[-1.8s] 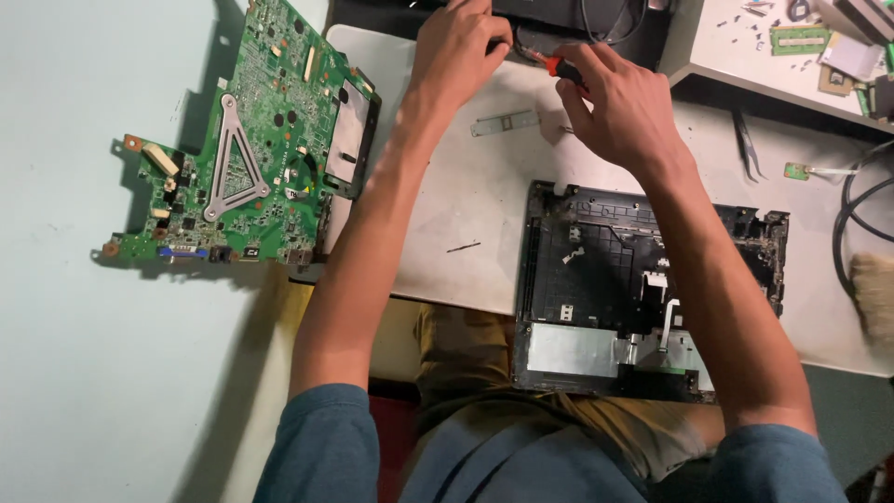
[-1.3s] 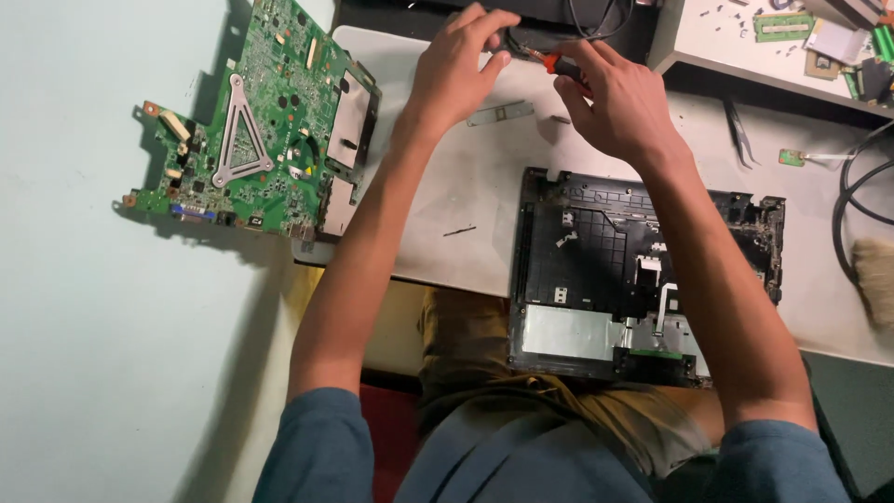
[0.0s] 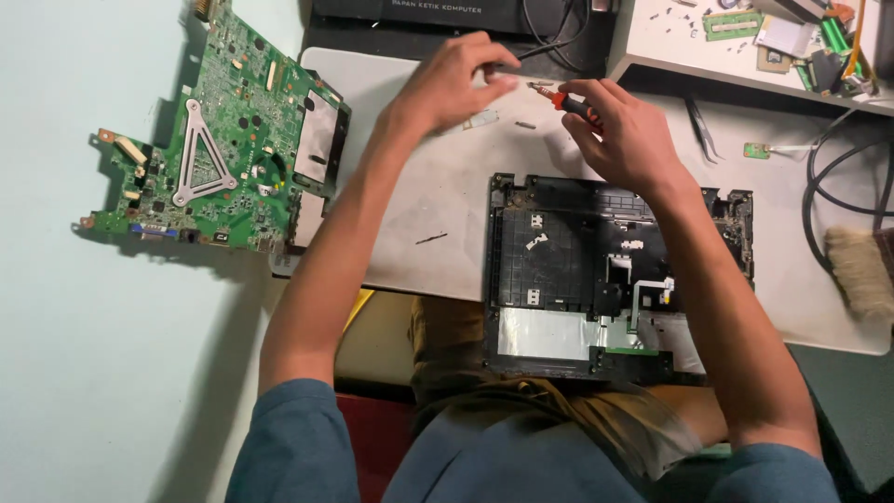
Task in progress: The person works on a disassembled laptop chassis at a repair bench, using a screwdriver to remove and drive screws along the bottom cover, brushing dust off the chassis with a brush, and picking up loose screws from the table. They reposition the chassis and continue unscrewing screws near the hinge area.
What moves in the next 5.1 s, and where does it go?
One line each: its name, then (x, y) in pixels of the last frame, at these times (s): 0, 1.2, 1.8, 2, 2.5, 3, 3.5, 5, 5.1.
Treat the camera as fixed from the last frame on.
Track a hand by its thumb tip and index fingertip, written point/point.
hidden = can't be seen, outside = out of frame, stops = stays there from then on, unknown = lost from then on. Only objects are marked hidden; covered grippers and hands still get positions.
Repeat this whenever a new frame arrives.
orange and black screwdriver: (567, 103) (679, 178) (705, 223) (709, 227) (732, 248) (716, 260) (706, 271) (722, 315) (714, 315)
left hand: (507, 77)/(510, 73) (525, 126)/(522, 123) (536, 87)/(535, 83) (535, 81)/(531, 78) (494, 38)/(497, 38) (442, 33)/(443, 38) (431, 16)/(446, 34) unknown
right hand: (568, 120)/(563, 93) (674, 197)/(674, 163) (701, 241)/(700, 207) (705, 247)/(705, 213) (727, 265)/(729, 232) (713, 279)/(713, 247) (703, 290)/(702, 258) (724, 332)/(722, 302) (715, 331)/(714, 302)

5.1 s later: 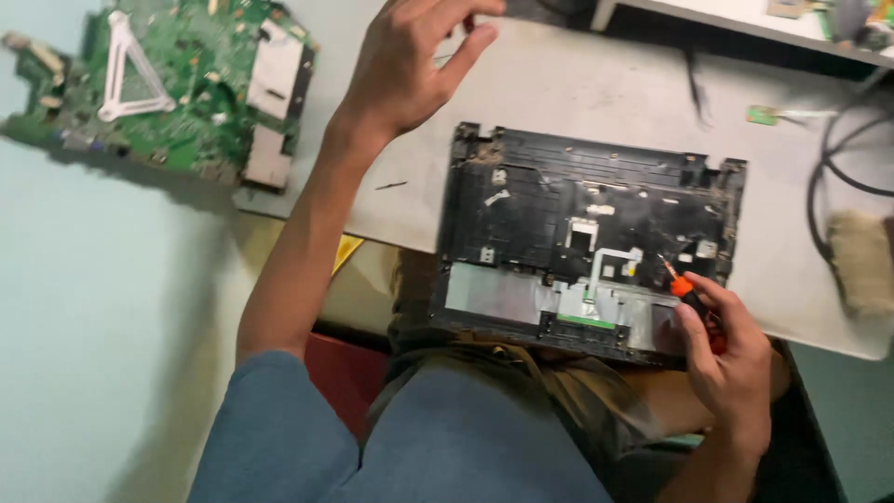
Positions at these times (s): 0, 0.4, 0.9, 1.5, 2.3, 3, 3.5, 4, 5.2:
orange and black screwdriver: (687, 293) (526, 223) (422, 100) (427, 95) (787, 81) (860, 36) outside (776, 309) (732, 299)
small pale rectangular circuit board: (440, 63) (440, 63) (440, 63) (440, 63) (440, 63) (449, 65) (457, 63) outside hidden
thin black strip: (391, 184) (391, 184) (344, 137) (331, 121) (716, 40) hidden hidden hidden hidden
short flat black strip: (356, 110) (356, 110) (356, 110) (396, 100) (741, 54) hidden hidden hidden hidden
left hand: (492, 29)/(496, 15) (391, 179)/(384, 151) (350, 144)/(346, 145) (335, 138)/(336, 120) (724, 76)/(728, 36) (445, 81)/(446, 56) (458, 76)/(452, 65) outside (454, 240)/(435, 235)
right hand: (685, 309)/(690, 279) (530, 235)/(529, 218) (411, 110)/(401, 92) (414, 103)/(418, 100) (737, 63)/(773, 55) unknown

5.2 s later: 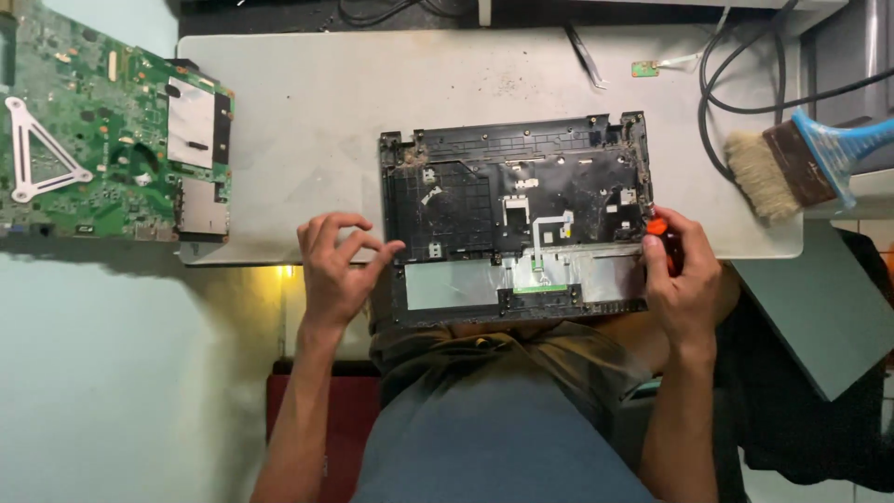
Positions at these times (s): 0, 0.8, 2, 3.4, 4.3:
orange and black screwdriver: (661, 233) (662, 214) (513, 144) (469, 132) (460, 134)
left hand: (402, 243)/(383, 243) (373, 232)/(357, 191) (432, 120)/(436, 117) (440, 129)/(441, 122) (439, 127)/(440, 122)
right hand: (655, 237)/(658, 209) (661, 219)/(661, 194) (503, 157)/(490, 130) (459, 145)/(447, 143) (453, 146)/(439, 139)

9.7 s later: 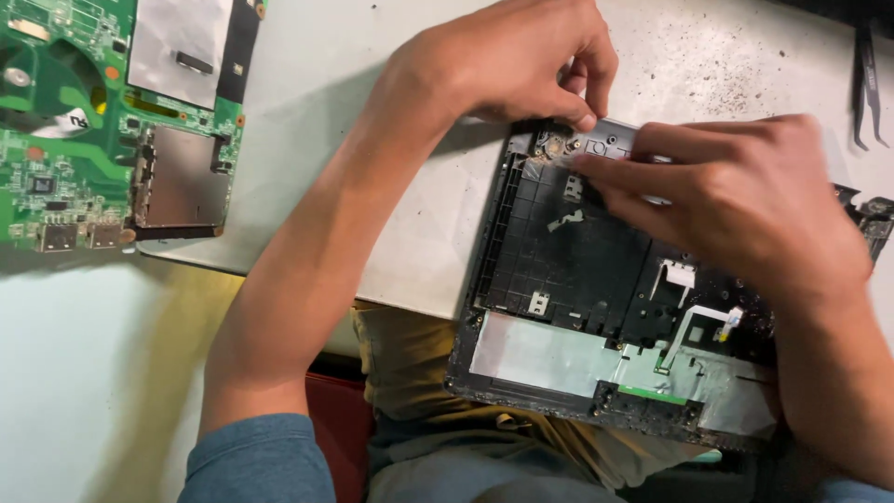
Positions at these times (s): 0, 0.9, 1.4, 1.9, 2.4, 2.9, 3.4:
right hand: (603, 170)/(583, 166) (573, 164)/(565, 169) (574, 173)/(554, 164) (583, 168)/(559, 162) (582, 167)/(560, 164) (575, 176)/(558, 162) (573, 176)/(556, 163)

